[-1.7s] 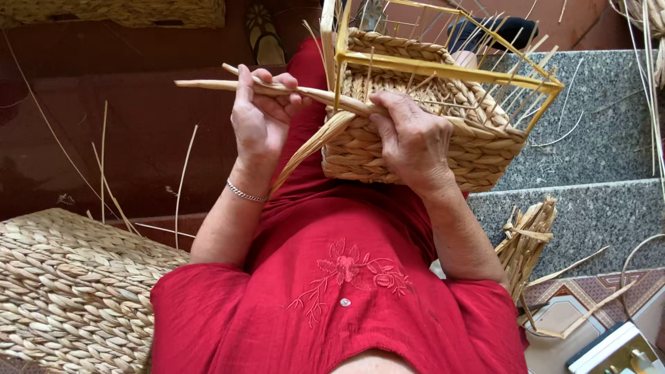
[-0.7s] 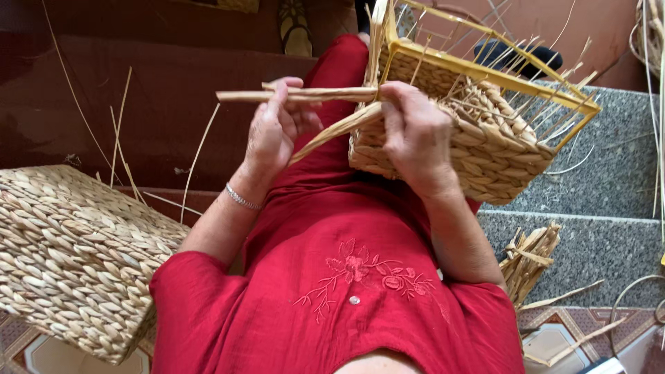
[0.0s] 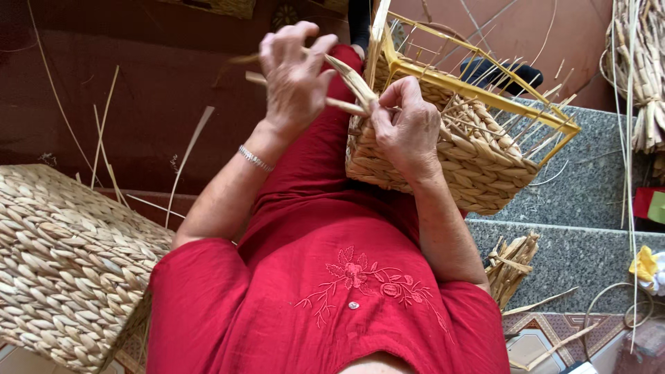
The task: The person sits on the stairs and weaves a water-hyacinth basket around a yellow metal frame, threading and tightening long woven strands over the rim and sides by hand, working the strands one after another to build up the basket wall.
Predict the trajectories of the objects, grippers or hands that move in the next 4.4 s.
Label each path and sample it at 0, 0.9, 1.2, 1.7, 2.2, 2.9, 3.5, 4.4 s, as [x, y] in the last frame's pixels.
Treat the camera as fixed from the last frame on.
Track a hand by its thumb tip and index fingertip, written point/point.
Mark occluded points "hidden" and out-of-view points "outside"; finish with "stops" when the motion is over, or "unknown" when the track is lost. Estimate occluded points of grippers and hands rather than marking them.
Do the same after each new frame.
water-hyacinth basket with yellow metal frame: [455, 123] [491, 102] [447, 94] [397, 100] [399, 93] [404, 91] [400, 90] [407, 91]
left hand: [334, 70]/[328, 48] [416, 35]/[406, 44] [369, 48]/[355, 15] [313, 80]/[310, 46] [442, 158]/[466, 148] [477, 144]/[483, 148] [428, 127]/[431, 121] [468, 141]/[490, 135]
right hand: [375, 100]/[388, 100] [629, 96]/[657, 103] [574, 128]/[584, 122] [482, 149]/[486, 142] [493, 142]/[498, 141] [484, 133]/[487, 135] [492, 123]/[499, 122] [472, 141]/[474, 136]

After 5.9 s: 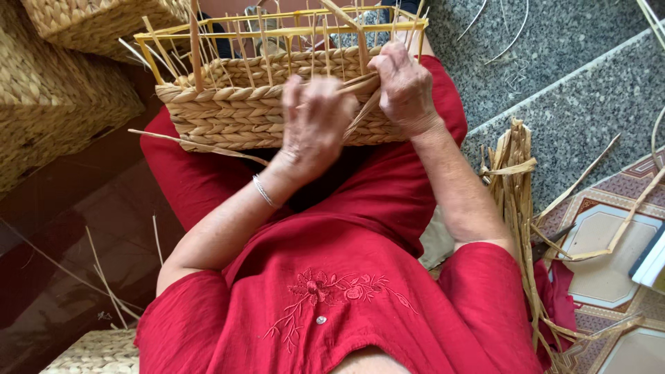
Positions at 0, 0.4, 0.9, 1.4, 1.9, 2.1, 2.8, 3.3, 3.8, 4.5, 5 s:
left hand: [340, 115]/[347, 95] [321, 100]/[327, 86] [375, 116]/[383, 95] [378, 34]/[375, 33] [364, 121]/[363, 88] [309, 102]/[299, 56] [294, 142]/[274, 105] [288, 114]/[286, 104] [270, 154]/[259, 155] [374, 130]/[357, 97] [340, 74]/[352, 53]
right hand: [378, 55]/[369, 50] [377, 90]/[373, 76] [387, 58]/[387, 58] [387, 59]/[385, 60] [371, 66]/[371, 68] [375, 74]/[371, 76] [372, 73]/[368, 67] [369, 65]/[375, 64] [370, 53]/[380, 58] [364, 62]/[355, 56] [364, 71]/[359, 64]

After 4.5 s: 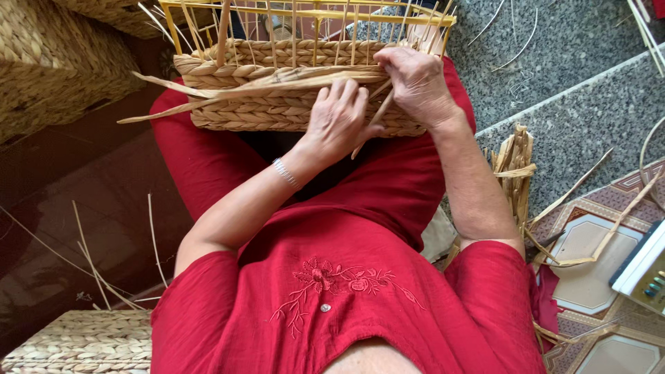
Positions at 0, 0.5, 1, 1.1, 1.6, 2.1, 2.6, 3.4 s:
water-hyacinth basket with yellow metal frame: [310, 73] [308, 72] [309, 72] [309, 72] [308, 73] [290, 67] [292, 70] [312, 71]
long water-hyacinth strand: hidden hidden hidden hidden hidden hidden [476, 264] [369, 155]
left hand: [380, 124]/[367, 90] [355, 64]/[370, 42] [382, 30]/[376, 33] [375, 44]/[372, 44] [352, 70]/[356, 50] [334, 63]/[334, 57] [308, 68]/[313, 60] [338, 104]/[343, 88]
right hand: [378, 55]/[370, 48] [377, 65]/[372, 57] [376, 59]/[373, 56] [375, 57]/[370, 51] [362, 65]/[362, 61] [373, 62]/[378, 45] [465, 189]/[477, 192] [368, 165]/[378, 155]

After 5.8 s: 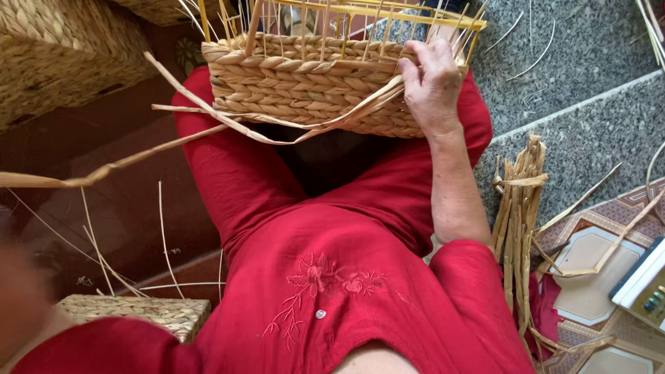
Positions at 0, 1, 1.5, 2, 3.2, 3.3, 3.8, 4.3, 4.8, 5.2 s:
long water-hyacinth strand: [146, 154] [159, 54] [159, 54] [157, 54] [180, 81] [181, 99] [170, 96] [170, 84] outside [253, 14]
left hand: [135, 18]/[121, 5] [414, 77]/[403, 63] [346, 102]/[350, 90] [375, 87]/[386, 68] [334, 72]/[342, 63] [329, 84]/[338, 78] [318, 123]/[315, 100] [300, 84]/[301, 75] [384, 46]/[384, 32] [360, 62]/[361, 58]
right hand: [397, 49]/[401, 36] [390, 52]/[397, 46] [387, 56]/[376, 47] [386, 60]/[386, 52] [380, 49]/[381, 55] [382, 46]/[385, 55] [378, 46]/[370, 39] [373, 73]/[368, 67] [377, 64]/[373, 56] [365, 53]/[365, 48]

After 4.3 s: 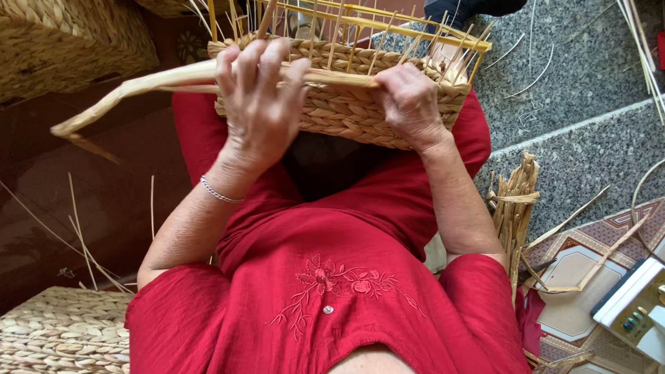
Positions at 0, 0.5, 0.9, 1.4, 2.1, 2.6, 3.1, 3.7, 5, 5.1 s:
long water-hyacinth strand: [171, 78] [339, 6] [261, 14] [255, 21] [246, 88] [228, 64] [211, 128] [223, 78] [193, 102] [194, 100]
left hand: [304, 88]/[306, 79] [389, 56]/[390, 42] [364, 69]/[366, 66] [355, 81]/[370, 72] [358, 81]/[373, 77] [359, 95]/[363, 67] [313, 72]/[306, 75] [312, 127]/[306, 114] [366, 56]/[387, 15] [366, 57]/[390, 19]
right hand: [376, 82]/[372, 76] [381, 73]/[377, 65] [370, 61]/[370, 56] [369, 60]/[369, 48] [366, 50]/[365, 43] [362, 70]/[358, 61] [359, 48]/[367, 56] [348, 45]/[342, 40] [340, 35]/[349, 36] [334, 41]/[348, 49]

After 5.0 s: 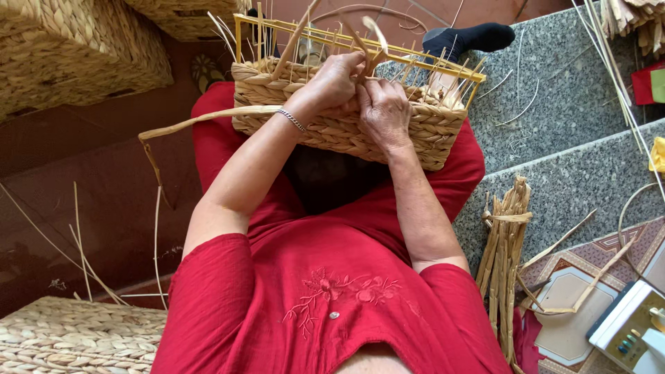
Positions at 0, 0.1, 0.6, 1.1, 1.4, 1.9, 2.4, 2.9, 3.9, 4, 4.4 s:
water-hyacinth basket with yellow metal frame: [351, 96] [351, 96] [351, 96] [348, 97] [344, 97] [343, 99] [345, 100] [352, 94] [373, 101] stops
long water-hyacinth strand: [208, 116] [208, 115] [205, 117] [205, 120] [200, 132] [198, 138] [197, 139] [222, 131] [238, 144] [238, 123] [242, 77]
left hand: [371, 81]/[390, 47] [371, 83]/[393, 51] [355, 59]/[365, 43] [367, 82]/[360, 68] [313, 53]/[314, 57] [314, 60]/[315, 69] [266, 56]/[274, 62] [204, 51]/[245, 59] [274, 140]/[256, 137] [271, 112]/[252, 112] [353, 110]/[358, 98]
right hand: [348, 62]/[356, 63] [343, 67]/[354, 75] [368, 72]/[381, 34] [452, 84]/[462, 79] [450, 88]/[463, 83] [451, 91]/[462, 91] [455, 93]/[463, 90] [475, 82]/[482, 66] [377, 111]/[365, 94] [372, 114]/[363, 97] [372, 96]/[370, 89]

